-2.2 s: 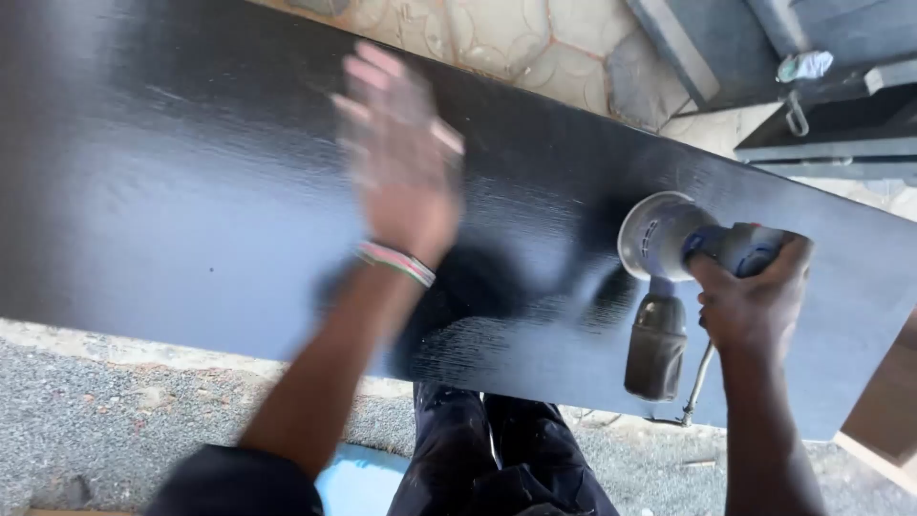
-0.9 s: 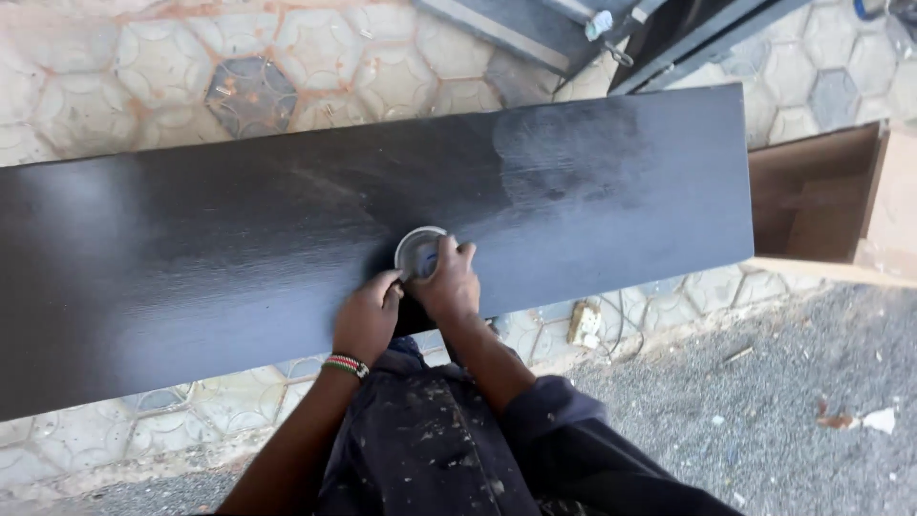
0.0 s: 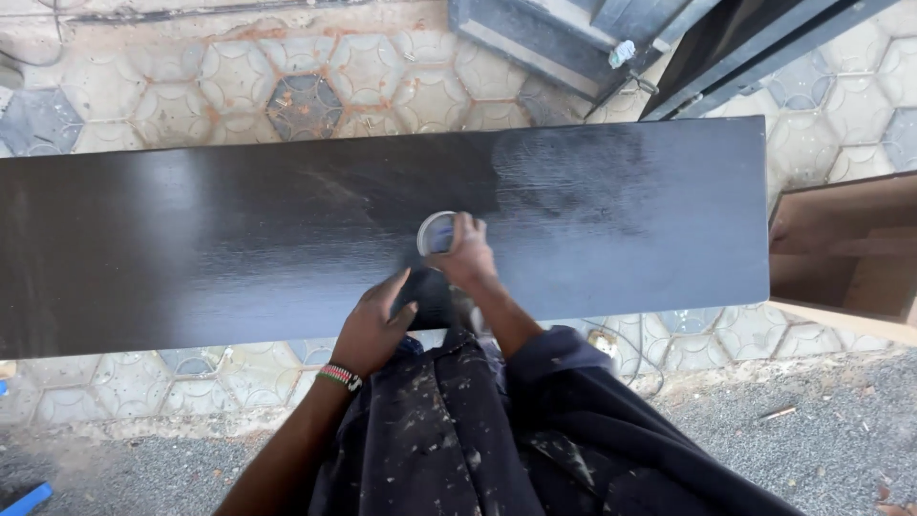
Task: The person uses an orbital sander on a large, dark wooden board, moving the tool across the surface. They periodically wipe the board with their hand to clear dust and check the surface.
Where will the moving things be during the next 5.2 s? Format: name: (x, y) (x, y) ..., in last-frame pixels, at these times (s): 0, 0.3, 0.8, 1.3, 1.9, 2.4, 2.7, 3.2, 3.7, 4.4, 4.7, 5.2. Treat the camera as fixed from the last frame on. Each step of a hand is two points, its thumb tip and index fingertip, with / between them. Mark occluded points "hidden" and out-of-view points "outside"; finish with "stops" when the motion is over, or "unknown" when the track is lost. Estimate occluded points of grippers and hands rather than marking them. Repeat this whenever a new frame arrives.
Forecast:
blue and grey orbital sander: (444, 241) (462, 236) (529, 223) (436, 217) (495, 202) (455, 188) (463, 181) (457, 166) (454, 159) (437, 153) (416, 152) (543, 150)
left hand: (413, 302)/(407, 265) (453, 287)/(447, 251) (445, 299)/(444, 267) (391, 288)/(399, 255) (405, 264)/(413, 244) (435, 237)/(430, 207) (491, 184)/(477, 167) (482, 169)/(465, 152) (483, 162)/(469, 141) (470, 170)/(452, 156) (447, 165)/(415, 154) (590, 155)/(565, 140)
right hand: (425, 263)/(449, 223) (447, 247)/(476, 219) (511, 215)/(554, 194) (416, 227)/(447, 192) (481, 194)/(521, 173) (436, 194)/(466, 156) (463, 176)/(480, 159) (461, 180)/(473, 171) (459, 157)/(480, 164) (432, 165)/(451, 142) (399, 163)/(421, 145) (555, 148)/(578, 140)

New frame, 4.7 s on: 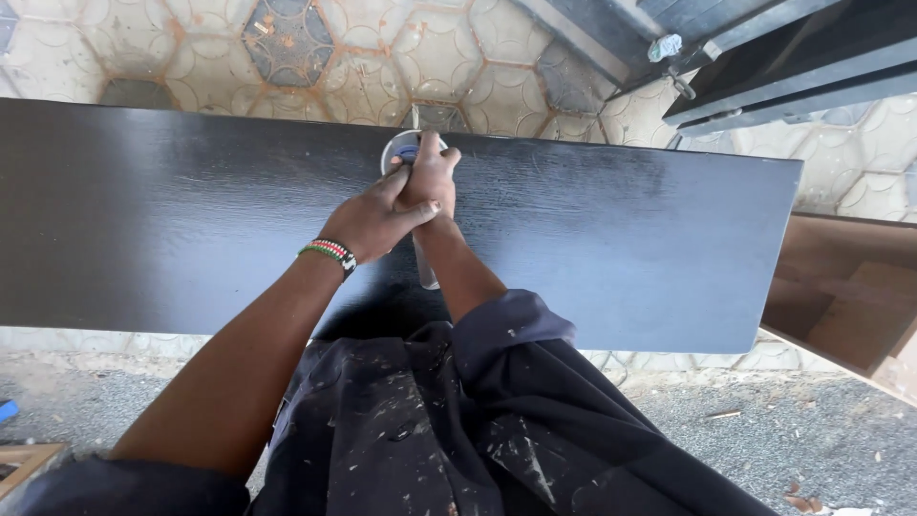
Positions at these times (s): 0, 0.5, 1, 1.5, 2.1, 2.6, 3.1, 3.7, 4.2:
blue and grey orbital sander: (413, 161) (558, 170) (498, 150) (406, 151) (583, 157) (586, 166) (502, 178) (469, 191) (465, 188)
left hand: (446, 205)/(411, 167) (610, 212)/(585, 173) (538, 188)/(517, 156) (434, 195)/(396, 161) (642, 205)/(611, 163) (627, 217)/(607, 172) (448, 279)/(456, 239) (401, 183)/(398, 149) (300, 86)/(309, 85)
right hand: (393, 160)/(420, 142) (571, 159)/(598, 154) (515, 163)/(522, 141) (377, 163)/(403, 135) (580, 158)/(601, 144) (586, 163)/(621, 147) (500, 182)/(536, 162) (472, 194)/(507, 174) (468, 187)/(499, 165)

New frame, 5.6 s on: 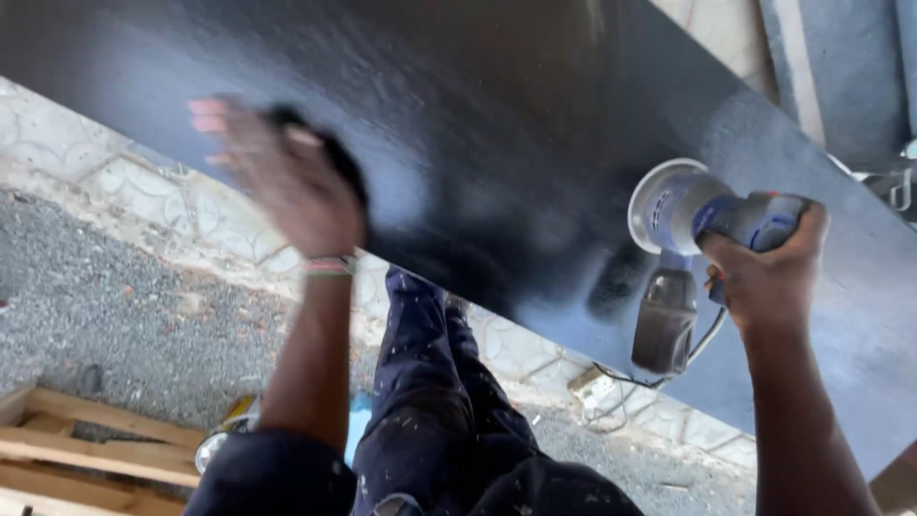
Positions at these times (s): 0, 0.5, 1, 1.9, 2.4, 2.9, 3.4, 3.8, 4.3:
blue and grey orbital sander: (698, 222) (718, 226) (710, 226) (713, 125) (714, 102) outside (668, 56) outside (625, 17)
left hand: (336, 155)/(288, 129) (372, 124)/(334, 88) outside outside outside (493, 148)/(496, 96) outside (465, 4)/outside (478, 48)/outside
right hand: (711, 232)/(769, 203) (728, 233)/(792, 207) (714, 256)/(767, 226) (712, 146)/(775, 135) (730, 111)/(792, 100) outside (684, 54)/(762, 43) outside (636, 19)/(710, 4)

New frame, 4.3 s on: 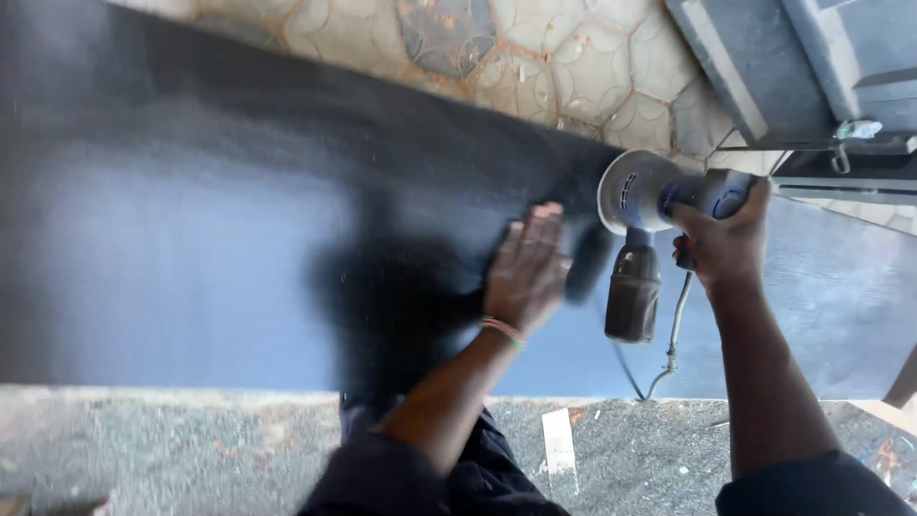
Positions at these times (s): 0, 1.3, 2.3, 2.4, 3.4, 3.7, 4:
blue and grey orbital sander: (659, 204) (663, 265) (603, 377) (523, 393) (676, 366) (682, 352) (615, 369)
left hand: (555, 245)/(544, 203) (190, 351)/(122, 383) (443, 369)/(442, 383) (479, 397)/(470, 382) (618, 426)/(585, 381) (570, 468)/(545, 412) (580, 460)/(562, 398)
right hand: (672, 210)/(720, 191) (677, 273)/(721, 252) (595, 408)/(627, 370) (507, 439)/(537, 383) (665, 366)/(703, 353) (671, 349)/(707, 337) (594, 384)/(630, 342)

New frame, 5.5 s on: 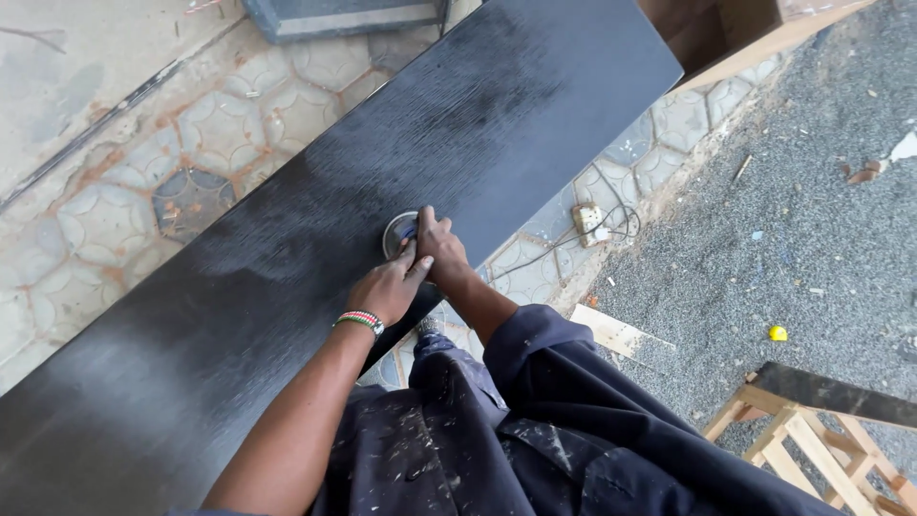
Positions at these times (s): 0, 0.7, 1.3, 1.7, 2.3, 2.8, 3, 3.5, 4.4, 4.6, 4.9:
blue and grey orbital sander: (411, 238) (297, 322) (231, 365) (286, 308) (379, 255) (325, 312) (294, 346) (261, 384) (351, 274) (353, 270) (327, 294)
left hand: (431, 256)/(413, 243) (303, 341)/(301, 330) (226, 397)/(224, 382) (305, 338)/(281, 314) (401, 279)/(383, 255) (347, 351)/(330, 319) (313, 391)/(294, 359) (282, 431)/(260, 398) (378, 300)/(357, 273) (377, 291)/(358, 264) (357, 326)/(337, 289)
right hand: (416, 244)/(419, 222) (313, 331)/(304, 293) (254, 372)/(247, 342) (289, 317)/(307, 285) (378, 259)/(405, 238) (332, 316)/(351, 287) (299, 353)/(317, 322) (264, 395)/(282, 357) (364, 275)/(382, 246) (372, 269)/(382, 235) (335, 304)/(350, 266)

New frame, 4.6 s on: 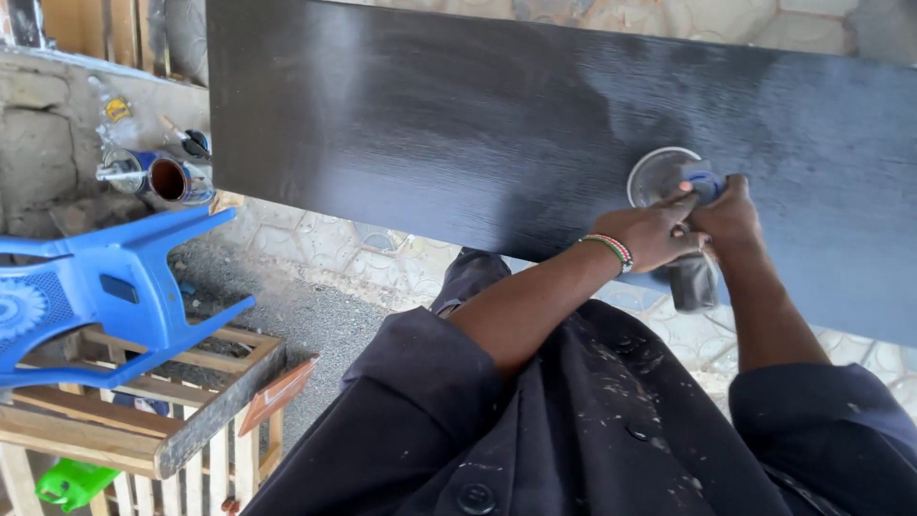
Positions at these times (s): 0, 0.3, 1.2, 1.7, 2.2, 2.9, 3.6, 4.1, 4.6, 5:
blue and grey orbital sander: (679, 189) (634, 182) (483, 126) (595, 131) (491, 111) (537, 82) (491, 59) (586, 54) (509, 53) (451, 55)
left hand: (708, 237)/(699, 192) (633, 234)/(653, 190) (465, 178)/(490, 130) (475, 177)/(484, 159) (454, 157)/(452, 161) (458, 96)/(467, 87) (478, 61)/(481, 67) (580, 52)/(585, 50) (502, 60)/(504, 68) (445, 58)/(443, 60)
right hand: (684, 204)/(722, 185) (628, 196)/(670, 180) (485, 133)/(521, 117) (586, 139)/(638, 125) (467, 130)/(516, 94) (512, 98)/(567, 67) (458, 76)/(493, 44) (546, 77)/(596, 38) (490, 72)/(516, 43) (424, 85)/(457, 38)

